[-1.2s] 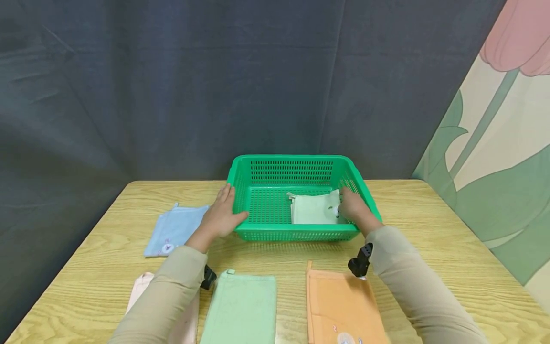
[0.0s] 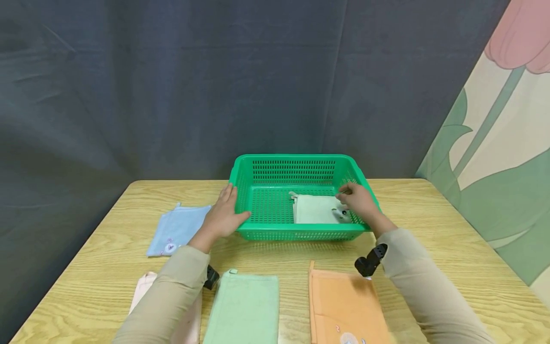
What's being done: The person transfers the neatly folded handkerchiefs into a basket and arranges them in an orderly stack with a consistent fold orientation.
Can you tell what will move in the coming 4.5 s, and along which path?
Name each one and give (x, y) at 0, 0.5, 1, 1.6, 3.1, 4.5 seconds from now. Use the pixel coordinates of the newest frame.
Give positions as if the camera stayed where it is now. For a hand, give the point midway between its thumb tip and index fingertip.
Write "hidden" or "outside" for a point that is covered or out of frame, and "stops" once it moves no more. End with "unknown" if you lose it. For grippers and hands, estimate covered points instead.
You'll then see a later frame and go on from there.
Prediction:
right hand: (344, 193) (356, 191) (359, 199) (367, 219) (362, 265) (368, 284)

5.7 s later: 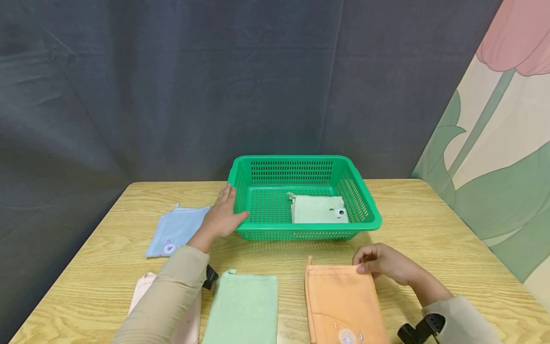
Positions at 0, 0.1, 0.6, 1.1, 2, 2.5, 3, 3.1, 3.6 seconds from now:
orange folded handkerchief: (345, 307) (345, 304) (343, 296) (342, 286) (338, 262) (337, 258) (335, 251) (336, 251) (333, 239)
right hand: (362, 269) (362, 267) (363, 260) (363, 254) (362, 239) (360, 235) (362, 228) (362, 227) (360, 215)

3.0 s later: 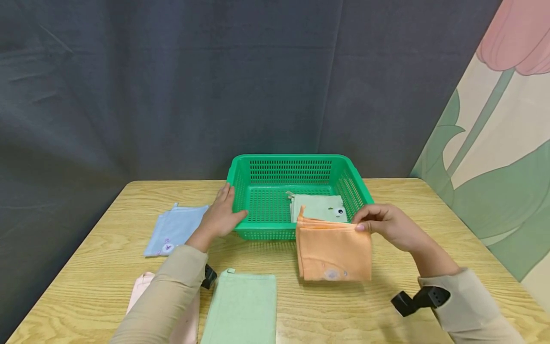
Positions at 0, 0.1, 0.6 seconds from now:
orange folded handkerchief: (334, 251) (334, 251) (332, 239)
right hand: (361, 228) (361, 226) (360, 215)

